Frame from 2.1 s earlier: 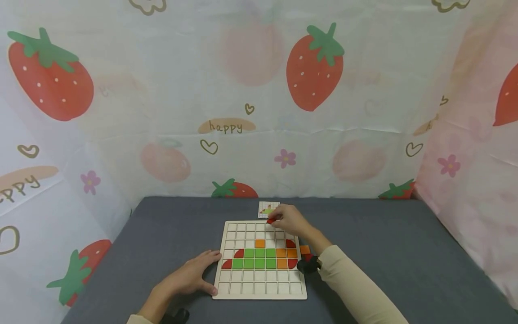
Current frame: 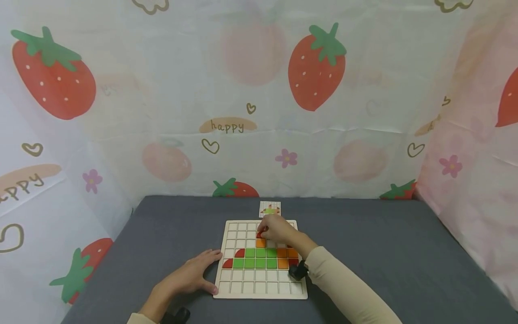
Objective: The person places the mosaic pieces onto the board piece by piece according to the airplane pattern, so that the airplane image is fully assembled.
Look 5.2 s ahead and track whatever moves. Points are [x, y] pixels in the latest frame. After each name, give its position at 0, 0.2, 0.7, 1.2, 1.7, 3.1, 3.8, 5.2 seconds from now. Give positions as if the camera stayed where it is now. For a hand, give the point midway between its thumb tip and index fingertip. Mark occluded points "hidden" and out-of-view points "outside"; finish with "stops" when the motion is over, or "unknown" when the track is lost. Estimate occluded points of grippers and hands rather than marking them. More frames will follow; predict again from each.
orange square mosaic piece: [306, 249] [306, 249] [306, 249] [306, 249] [306, 249] [305, 247] [306, 244] [280, 259]
right hand: [256, 229] [257, 230] [260, 226] [277, 225] [289, 231] [295, 243] [296, 241] [272, 254]

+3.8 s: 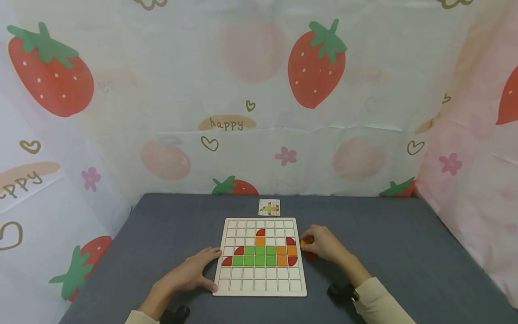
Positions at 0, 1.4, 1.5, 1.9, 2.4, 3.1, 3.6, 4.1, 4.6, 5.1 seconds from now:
orange square mosaic piece: [305, 242] [279, 257] [276, 259] [264, 264] [258, 269] stops
right hand: [295, 239] [271, 252] [268, 253] [258, 258] [253, 263] [254, 266] [254, 266] [256, 258] [271, 244] [287, 240]

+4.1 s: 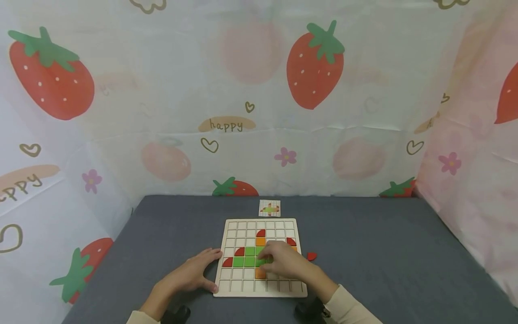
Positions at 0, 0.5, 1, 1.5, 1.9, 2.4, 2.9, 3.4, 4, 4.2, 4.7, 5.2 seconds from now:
red quarter-circle mosaic piece: [312, 257] [312, 257] [312, 257] [312, 257] [309, 255] [309, 256] [309, 255] [309, 254] [300, 257] [297, 258] [290, 261] [282, 265]
right hand: [256, 259] [271, 245] [287, 240] [297, 241] [299, 249] [300, 252] [301, 252] [300, 250] [293, 252] [290, 253] [284, 255] [275, 260]

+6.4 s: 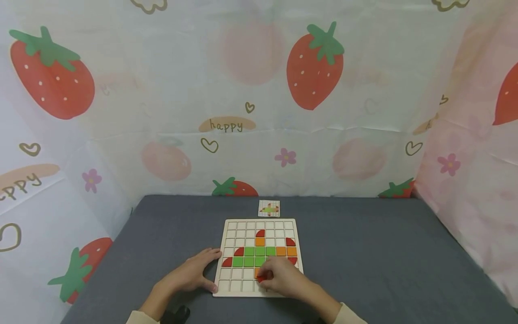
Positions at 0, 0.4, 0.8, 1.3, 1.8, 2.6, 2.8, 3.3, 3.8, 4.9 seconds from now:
right hand: [256, 274] [254, 277] [254, 277] [255, 277] [255, 278] [255, 276] [260, 267] [280, 249] [271, 264] unknown

